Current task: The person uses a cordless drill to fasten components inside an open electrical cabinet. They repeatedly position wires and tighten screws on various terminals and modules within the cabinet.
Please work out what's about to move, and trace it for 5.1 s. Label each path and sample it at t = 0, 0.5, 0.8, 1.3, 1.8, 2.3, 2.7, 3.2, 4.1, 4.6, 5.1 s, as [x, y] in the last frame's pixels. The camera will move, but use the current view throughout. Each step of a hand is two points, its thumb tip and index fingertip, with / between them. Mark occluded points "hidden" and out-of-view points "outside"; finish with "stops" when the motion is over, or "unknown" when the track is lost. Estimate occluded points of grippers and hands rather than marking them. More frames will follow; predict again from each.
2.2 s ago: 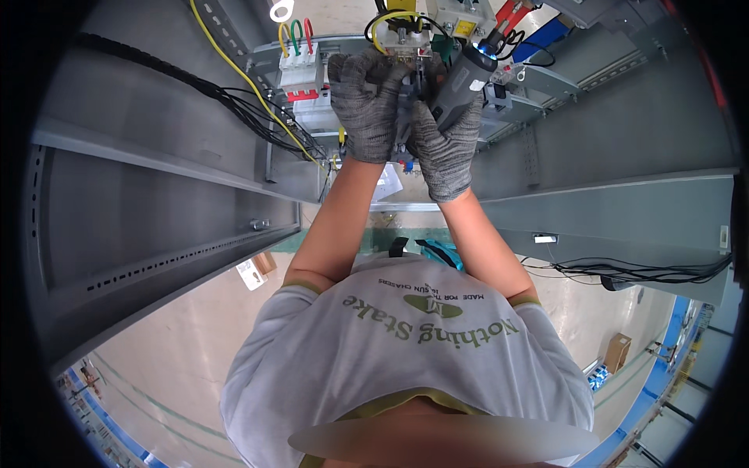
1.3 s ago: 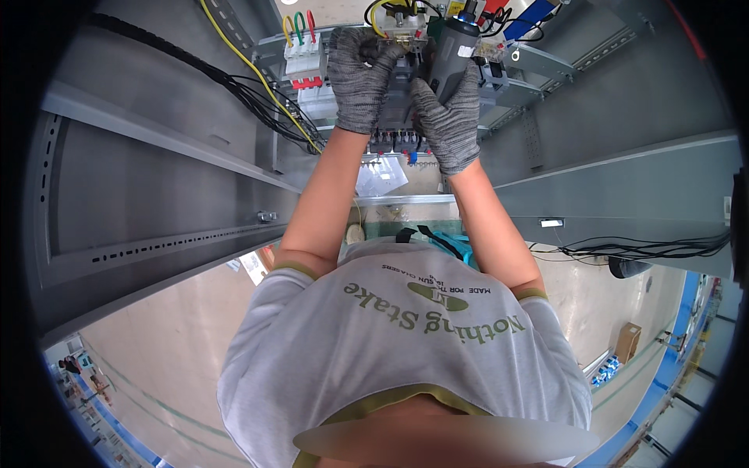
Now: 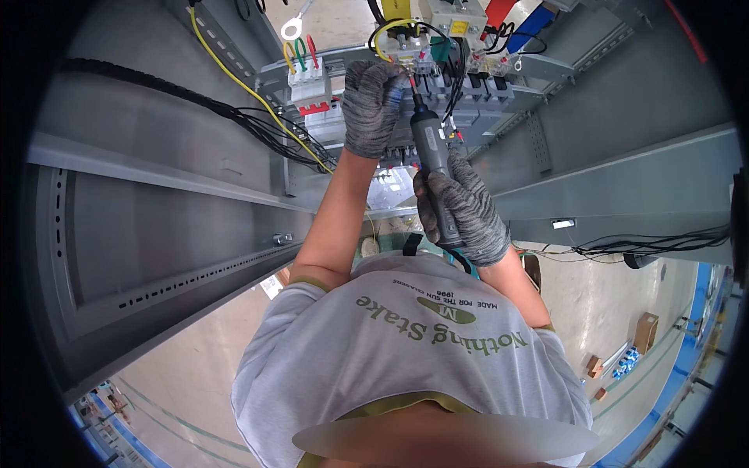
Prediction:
gray cordless screwdriver: [435, 170] [427, 173] [425, 172] [423, 171] [423, 171] [426, 173] [415, 173] [462, 246] [471, 245] [462, 250] [461, 245]
short looped yellow wire: [380, 27] [380, 31] [382, 27] [382, 27] [381, 26] [381, 26] [381, 26] [381, 26] [391, 5] [366, 16] [370, 6]
left hand: [405, 80]/[396, 71] [404, 79]/[395, 69] [405, 80]/[396, 70] [402, 79]/[396, 72] [403, 78]/[397, 70] [400, 78]/[376, 63] [401, 74]/[380, 65] [430, 95]/[433, 82] [407, 5]/outside [388, 1]/outside [401, 7]/[400, 0]
right hand: [433, 178]/[426, 160] [437, 170]/[417, 158] [423, 178]/[413, 157] [422, 176]/[413, 155] [423, 174]/[414, 153] [416, 171]/[423, 137] [402, 170]/[413, 133] [461, 258]/[454, 213] [472, 262]/[465, 209] [462, 268]/[456, 214] [459, 262]/[455, 210]

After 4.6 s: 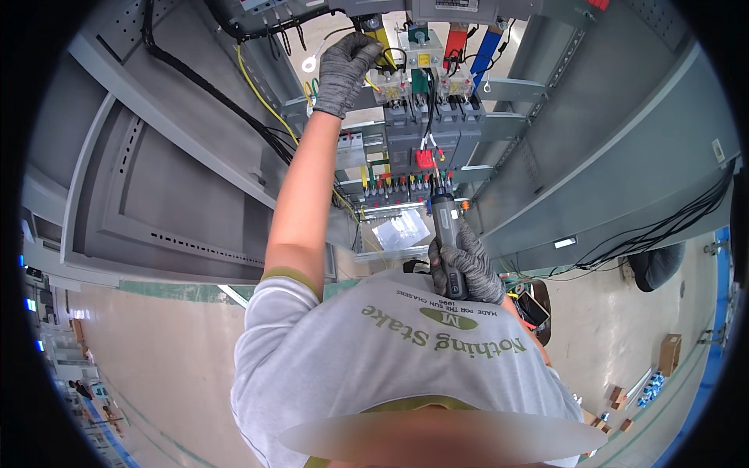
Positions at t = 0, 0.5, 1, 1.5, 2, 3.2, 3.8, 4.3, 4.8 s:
gray cordless screwdriver: [448, 242] [447, 238] [447, 236] [455, 233] [451, 233] [446, 229] [459, 164] [461, 146] [464, 145]
short looped yellow wire: [365, 61] [367, 53] [373, 61] [371, 58] [361, 64] [387, 57] [372, 59] [359, 61] [359, 61]
left hand: [379, 48]/[379, 46] [388, 52]/[388, 47] [394, 67]/[389, 56] [392, 61]/[386, 53] [361, 54]/[366, 50] [396, 65]/[394, 48] [411, 68]/[420, 50] [430, 68]/[434, 55] [428, 69]/[435, 54]
right hand: [446, 254]/[443, 214] [443, 248]/[442, 211] [444, 246]/[443, 209] [451, 241]/[450, 207] [448, 240]/[446, 208] [440, 238]/[435, 219] [461, 169]/[448, 153] [466, 144]/[452, 148] [469, 142]/[448, 133]

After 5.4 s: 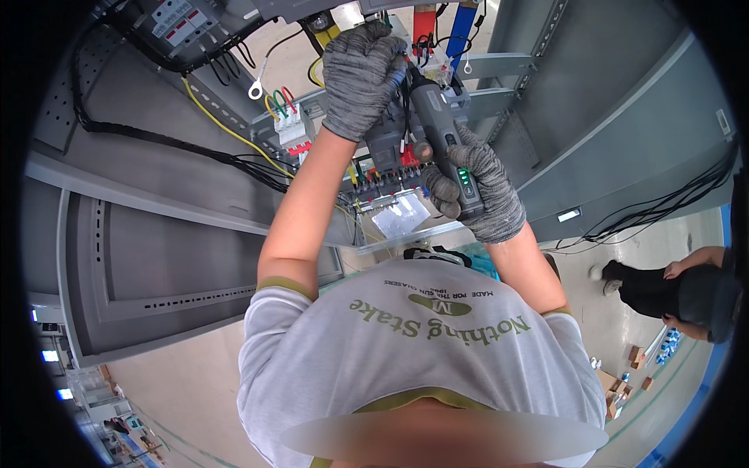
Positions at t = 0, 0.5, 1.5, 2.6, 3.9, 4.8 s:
gray cordless screwdriver: [446, 144] [443, 146] [438, 152] [432, 255] [481, 266] [501, 231]
black wire with red ring terminal: [407, 117] [407, 117] [407, 117] [407, 117] [426, 107] [443, 82]
left hand: [398, 62]/[399, 43] [395, 63]/[397, 44] [395, 61]/[401, 47] [408, 181]/[415, 166] [431, 134]/[434, 119] [452, 107]/[461, 87]
right hand: [454, 149]/[425, 125] [450, 146]/[423, 125] [447, 154]/[421, 128] [418, 206]/[417, 171] [475, 213]/[468, 174] [498, 156]/[487, 114]

